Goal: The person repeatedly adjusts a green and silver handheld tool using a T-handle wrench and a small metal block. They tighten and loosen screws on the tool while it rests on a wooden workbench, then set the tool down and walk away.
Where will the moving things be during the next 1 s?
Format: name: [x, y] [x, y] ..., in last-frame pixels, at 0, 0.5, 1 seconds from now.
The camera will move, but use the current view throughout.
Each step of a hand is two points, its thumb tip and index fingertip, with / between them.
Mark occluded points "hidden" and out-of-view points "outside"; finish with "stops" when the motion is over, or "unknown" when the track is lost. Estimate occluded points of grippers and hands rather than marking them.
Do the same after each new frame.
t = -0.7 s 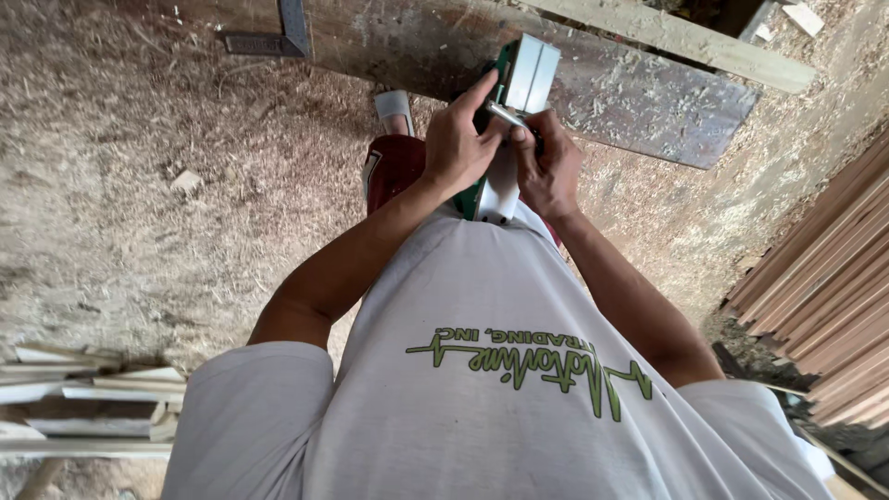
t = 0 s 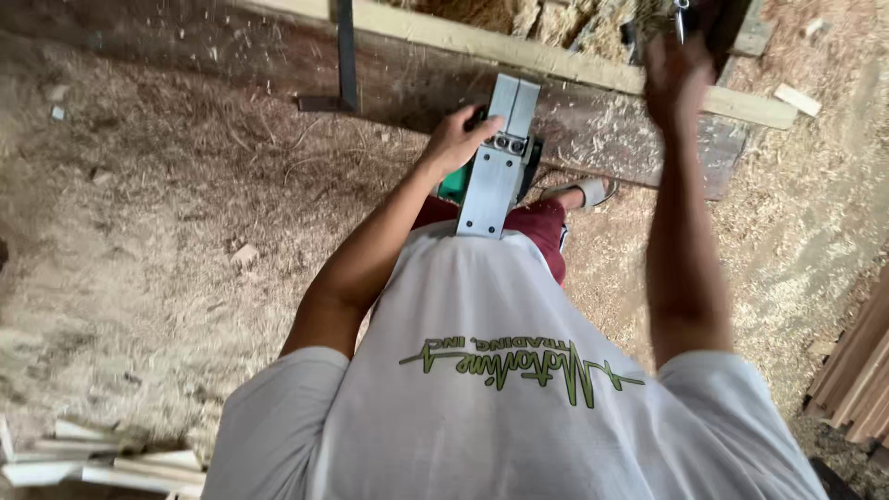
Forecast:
green and silver electric planer: [495, 156] [537, 114] [552, 203]
metal T-handle wrench: [681, 19] [663, 7] [663, 7]
dark metal try square: [347, 76] [347, 76] [405, 103]
left hand: [496, 118]/[476, 105] [501, 61]/[524, 43] [387, 125]/[387, 106]
right hand: [651, 41]/[651, 60] [600, 133]/[568, 118] [570, 187]/[579, 189]

